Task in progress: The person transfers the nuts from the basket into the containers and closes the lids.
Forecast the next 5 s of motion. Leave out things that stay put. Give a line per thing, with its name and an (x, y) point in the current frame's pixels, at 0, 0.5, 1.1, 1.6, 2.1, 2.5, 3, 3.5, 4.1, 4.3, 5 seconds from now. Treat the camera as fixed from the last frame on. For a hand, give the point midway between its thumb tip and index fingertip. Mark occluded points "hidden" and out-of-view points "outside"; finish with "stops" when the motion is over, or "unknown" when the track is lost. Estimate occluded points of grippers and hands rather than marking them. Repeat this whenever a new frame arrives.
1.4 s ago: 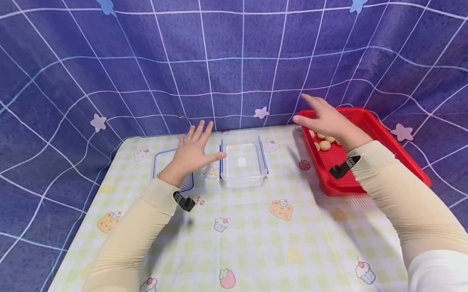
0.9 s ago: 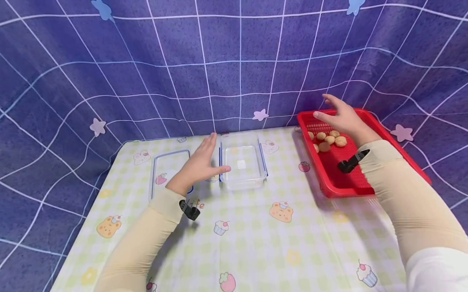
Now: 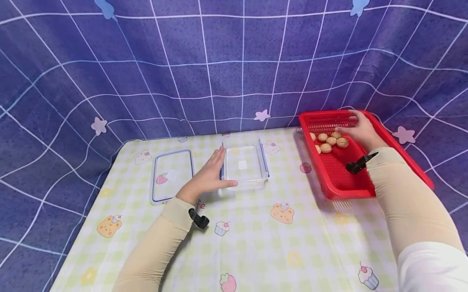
tan walnut: (342, 143) (342, 143) (342, 143) (342, 139) (338, 127) (327, 120) (309, 116) (290, 116) (264, 124) (257, 127) (239, 136)
right hand: (337, 118) (340, 130) (338, 144) (338, 140) (333, 128) (322, 121) (305, 116) (286, 117) (260, 125) (253, 128) (235, 137)

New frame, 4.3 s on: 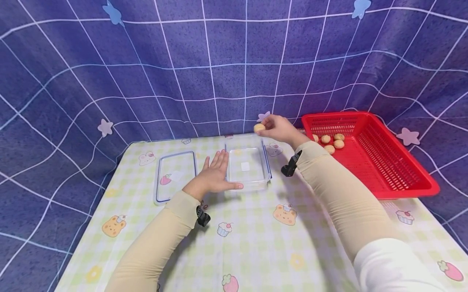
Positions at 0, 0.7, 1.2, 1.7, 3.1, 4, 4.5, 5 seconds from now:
tan walnut: (259, 128) (242, 137) (234, 154) stops
right hand: (255, 130) (238, 139) (240, 132) (263, 118) (329, 105) (338, 126) (335, 132) (334, 135)

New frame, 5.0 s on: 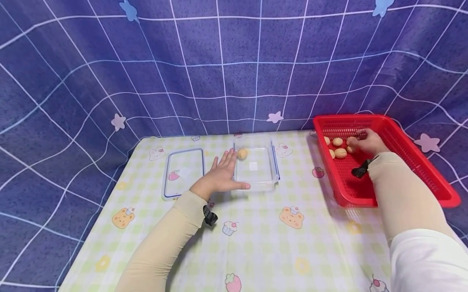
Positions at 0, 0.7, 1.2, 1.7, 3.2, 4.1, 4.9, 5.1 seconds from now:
tan walnut: (352, 141) (351, 142) (351, 138) (349, 125) (326, 107) (302, 106) (282, 111) (278, 112)
right hand: (348, 138) (346, 143) (346, 138) (343, 126) (320, 107) (296, 107) (277, 112) (273, 114)

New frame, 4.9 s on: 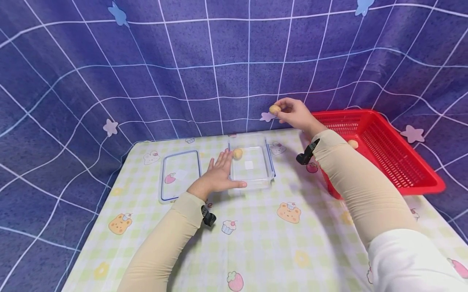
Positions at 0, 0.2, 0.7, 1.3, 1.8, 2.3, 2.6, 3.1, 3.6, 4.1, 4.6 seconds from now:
tan walnut: (274, 109) (270, 111) (259, 115) (254, 121) (260, 160) stops
right hand: (269, 110) (265, 112) (254, 116) (248, 122) (248, 120) (261, 109) (282, 101) (312, 100) (335, 105) (345, 114) (350, 123)

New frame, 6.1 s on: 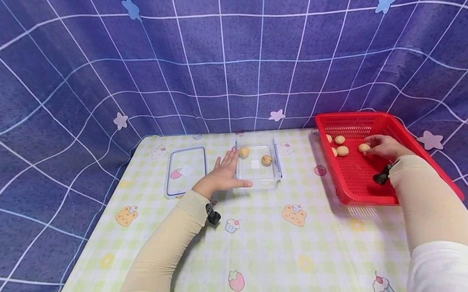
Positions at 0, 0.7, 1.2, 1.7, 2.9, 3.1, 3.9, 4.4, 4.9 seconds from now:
tan walnut: (364, 148) (364, 143) (364, 135) (359, 129) (328, 118) (321, 117) (288, 120) (274, 123) (265, 126)
right hand: (359, 147) (359, 143) (360, 136) (352, 130) (323, 119) (315, 118) (283, 122) (269, 125) (260, 127)

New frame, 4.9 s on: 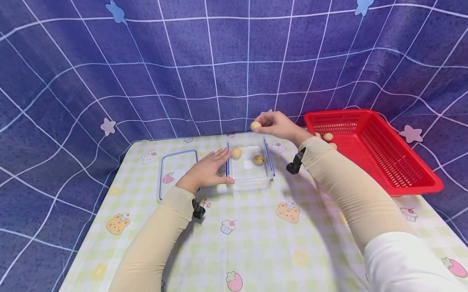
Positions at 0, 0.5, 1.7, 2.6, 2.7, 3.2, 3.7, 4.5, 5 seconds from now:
tan walnut: (255, 126) (241, 164) stops
tan walnut: (333, 146) (333, 146) (333, 146) (333, 146) (333, 146) (333, 146) (331, 148) (332, 144) (330, 135)
right hand: (251, 128) (253, 120) (304, 104) (325, 124) (326, 128) (326, 138) (325, 144) (328, 145) (327, 136)

